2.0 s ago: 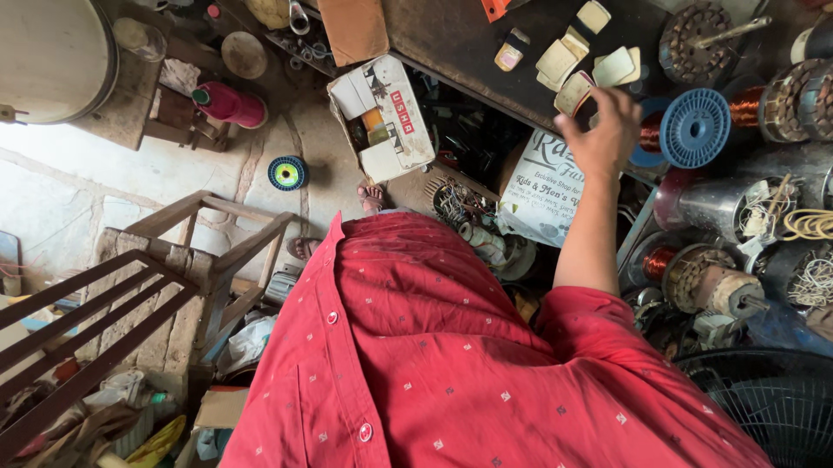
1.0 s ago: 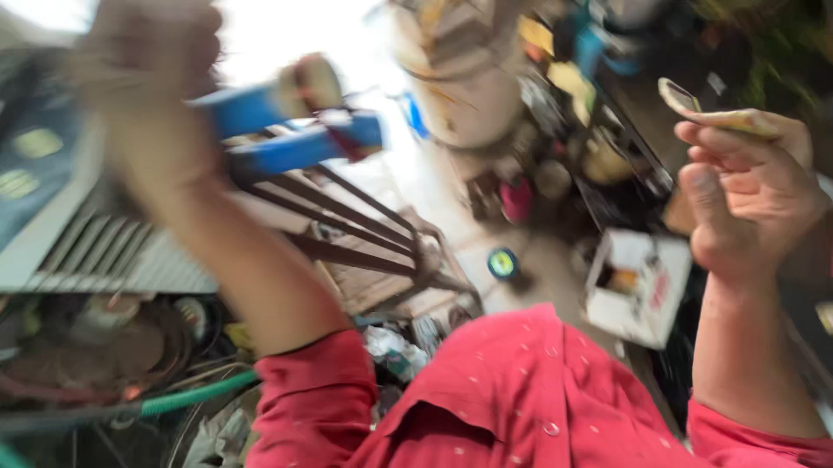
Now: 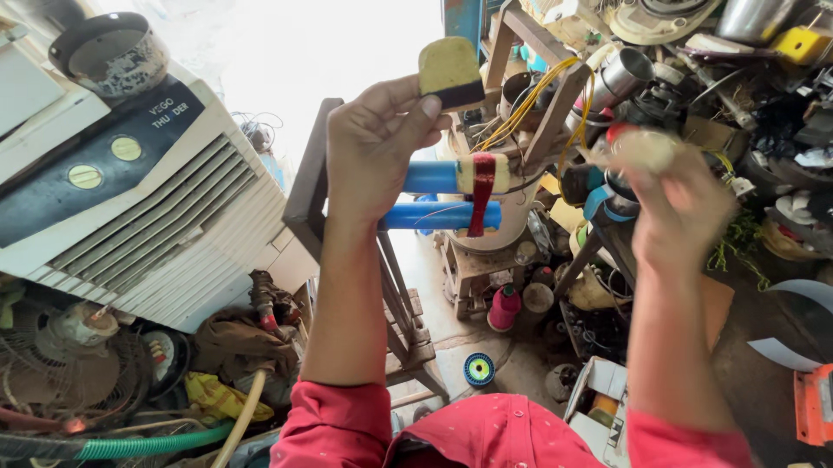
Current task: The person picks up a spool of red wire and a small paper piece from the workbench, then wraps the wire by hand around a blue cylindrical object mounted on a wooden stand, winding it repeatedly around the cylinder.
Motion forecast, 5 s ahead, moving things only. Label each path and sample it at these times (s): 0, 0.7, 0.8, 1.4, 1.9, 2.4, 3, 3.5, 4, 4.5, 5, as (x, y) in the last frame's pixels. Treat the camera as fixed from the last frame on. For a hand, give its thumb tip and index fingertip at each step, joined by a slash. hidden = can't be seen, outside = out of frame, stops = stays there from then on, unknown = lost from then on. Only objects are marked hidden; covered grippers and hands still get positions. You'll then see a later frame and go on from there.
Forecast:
yellow and pink printed card piece: (646, 149) (584, 119) (574, 115) (508, 82) (484, 82) hidden hidden hidden hidden hidden hidden
yellow card piece with black tape band: (450, 72) (413, 78) (424, 78) (472, 77) (474, 95) (476, 114) (484, 138) (462, 131) (559, 220) (475, 242) (468, 247)
left hand: (429, 102)/(431, 79) (395, 99)/(394, 77) (406, 101)/(405, 80) (473, 109)/(473, 85) (475, 123)/(473, 88) (452, 149)/(461, 126) (454, 176)/(466, 148) (464, 173)/(446, 79) (449, 192)/(418, 70) (452, 223)/(429, 146) (462, 262)/(455, 229)
right hand: (638, 184)/(643, 171) (805, 383)/(831, 384) (789, 350)/(819, 348) (521, 91)/(537, 58) (498, 106)/(514, 73) (492, 155)/(502, 67) (494, 187)/(498, 93) (460, 177)/(480, 90) (545, 251)/(551, 184) (478, 259)/(473, 208) (481, 253)/(477, 202)

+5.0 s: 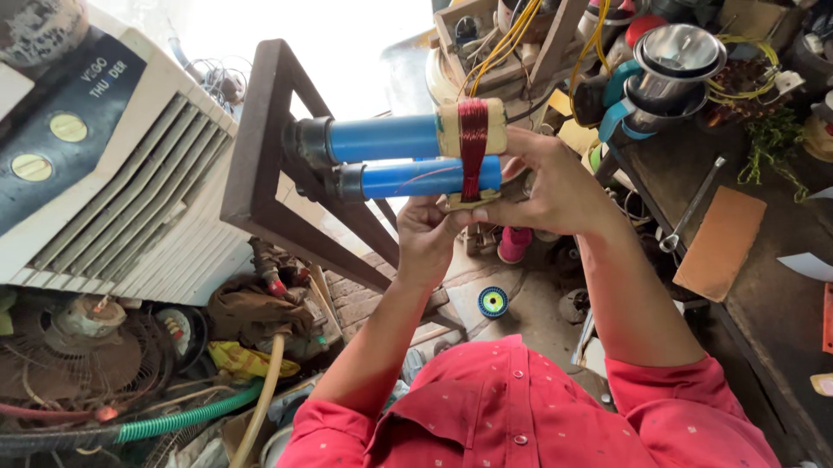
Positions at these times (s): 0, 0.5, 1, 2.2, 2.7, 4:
yellow card piece with black tape band: (471, 200) (454, 206) (475, 204) (483, 194) (461, 205) (448, 205)
red copper winding wire: (472, 148) (472, 148) (472, 148) (470, 148) hidden (440, 148)
left hand: (466, 218)/(456, 179) (453, 217)/(448, 185) (466, 216)/(453, 195) (474, 213)/(468, 188) (480, 190)/(464, 160) (425, 186)/(425, 177)
right hand: (487, 208)/(477, 148) (479, 156)/(460, 148) (490, 119)/(470, 98) (502, 219)/(493, 228) (506, 145)/(489, 158) (478, 203)/(450, 183)

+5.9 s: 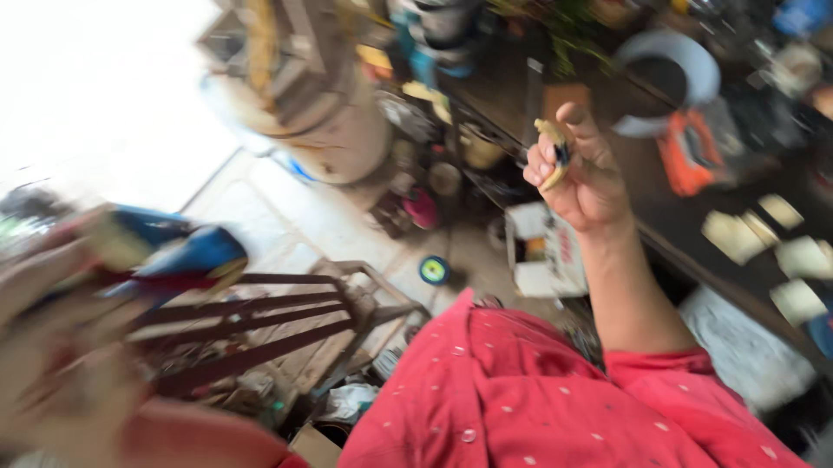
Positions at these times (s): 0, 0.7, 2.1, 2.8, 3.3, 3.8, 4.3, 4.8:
yellow card piece with black tape band: hidden (168, 329) (126, 332) stops
small pink-labelled card piece with black tape: (553, 153) (170, 203) (140, 221) (138, 173) (165, 191) (204, 230) (215, 237) (191, 228)
red copper winding wire: hidden (202, 255) (302, 182) (214, 196) (266, 202) (297, 212) (320, 194) (294, 190)
right hand: (577, 162)/(564, 120) (183, 161)/(161, 134) (268, 154)/(256, 134) (322, 287)/(331, 273) (306, 220)/(313, 224) (289, 152)/(300, 160) (311, 153)/(312, 152) (318, 217)/(310, 200)

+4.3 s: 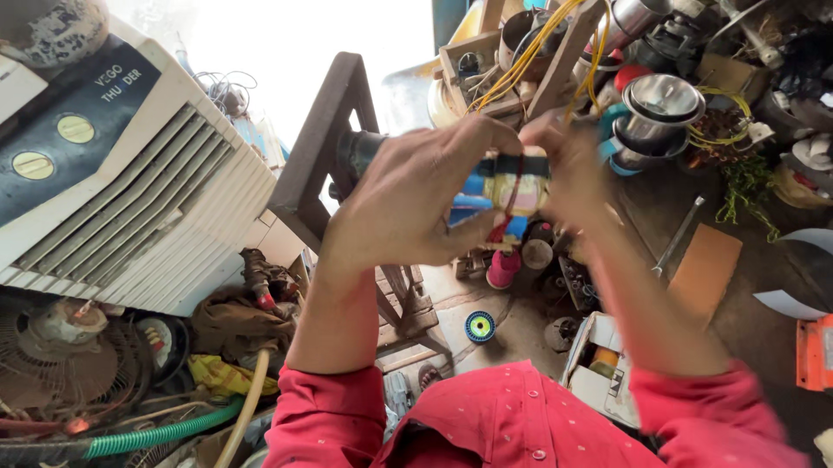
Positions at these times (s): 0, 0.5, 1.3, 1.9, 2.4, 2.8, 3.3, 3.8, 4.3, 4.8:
small pink-labelled card piece with black tape: (518, 183) (508, 168) (504, 175) (520, 174) (534, 187) (532, 195) (534, 196) (529, 200) (517, 200) (512, 196)
red copper winding wire: (509, 202) (501, 188) (497, 190) (518, 192) (527, 207) (527, 214) (512, 217) (516, 219) (512, 217) (510, 208)
left hand: (488, 211)/(504, 142) (491, 204)/(504, 130) (476, 211)/(499, 136) (491, 211)/(507, 142) (495, 216)/(519, 144) (500, 231)/(528, 153) (503, 229)/(526, 155) (498, 237)/(521, 161) (487, 236)/(526, 156) (493, 232)/(499, 159)
right hand: (532, 167)/(530, 167) (512, 216)/(516, 200) (491, 213)/(491, 200) (521, 269)/(519, 275) (546, 194)/(547, 193) (553, 231)/(552, 242) (563, 189)/(560, 179) (514, 226)/(508, 224) (486, 280)/(494, 269) (505, 308)/(514, 309)

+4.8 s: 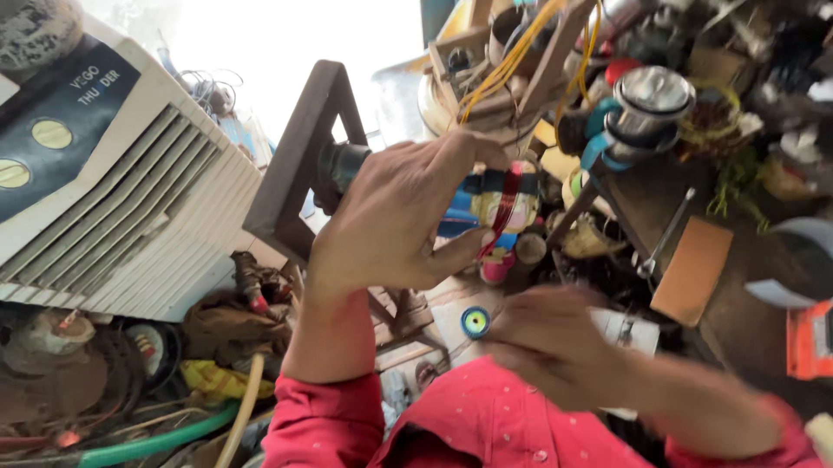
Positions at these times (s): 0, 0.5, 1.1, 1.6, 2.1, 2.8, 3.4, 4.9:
small pink-labelled card piece with black tape: (508, 199) (511, 215) (492, 223) (499, 206) (506, 190) (510, 206) (513, 201) (530, 220)
red copper winding wire: (505, 208) (505, 223) (481, 227) (500, 216) (503, 206) (507, 216) (506, 212) (521, 228)
left hand: (489, 236)/(494, 161) (481, 252)/(501, 175) (458, 256)/(489, 179) (472, 247)/(496, 164) (481, 230)/(501, 149) (476, 244)/(498, 167) (480, 241)/(510, 158) (492, 255)/(527, 175)
right hand: (502, 309)/(510, 310) (522, 267)/(526, 266) (504, 214)/(499, 202) (501, 256)/(508, 236) (471, 284)/(477, 286) (497, 240)/(514, 190) (481, 299)/(483, 299) (548, 206)/(554, 199)

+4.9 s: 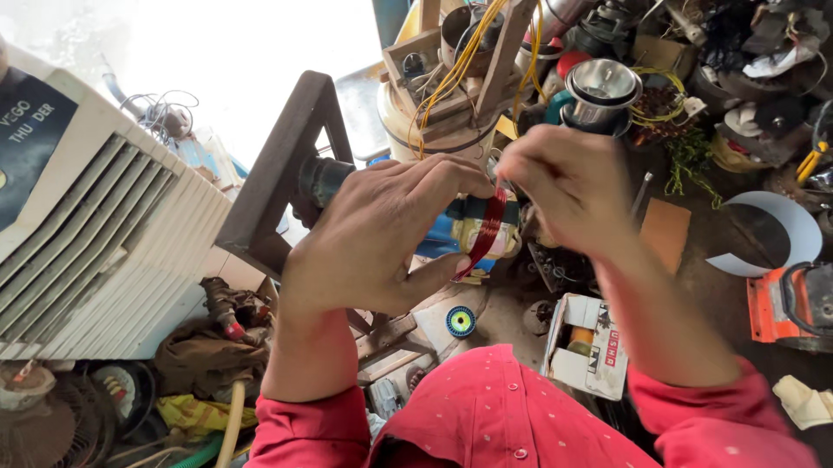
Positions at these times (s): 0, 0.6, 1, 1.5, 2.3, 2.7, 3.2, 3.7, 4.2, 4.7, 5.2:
small pink-labelled card piece with black tape: (488, 225) (480, 195) (471, 196) (476, 195) (476, 206) (483, 214) (481, 221) (473, 209) (471, 219) (474, 213) (480, 222)
red copper winding wire: (487, 229) (472, 209) (463, 209) (471, 207) (479, 215) (476, 219) (478, 224) (475, 214) (475, 221) (480, 217) (486, 225)
left hand: (456, 262)/(479, 181) (458, 236)/(473, 157) (459, 236)/(471, 158) (450, 237)/(466, 158) (454, 250)/(466, 166) (462, 254)/(471, 174) (453, 260)/(469, 179) (451, 253)/(468, 171) (452, 260)/(463, 180) (448, 261)/(462, 177) (459, 263)/(475, 182)
right hand: (511, 205)/(515, 197) (461, 262)/(470, 256) (454, 231)/(469, 211) (458, 280)/(454, 267) (463, 208)/(468, 213) (487, 187)/(494, 183) (469, 214)/(478, 199) (470, 234)/(478, 219) (451, 290)/(455, 285) (464, 325)/(473, 329) (451, 339)/(461, 342)

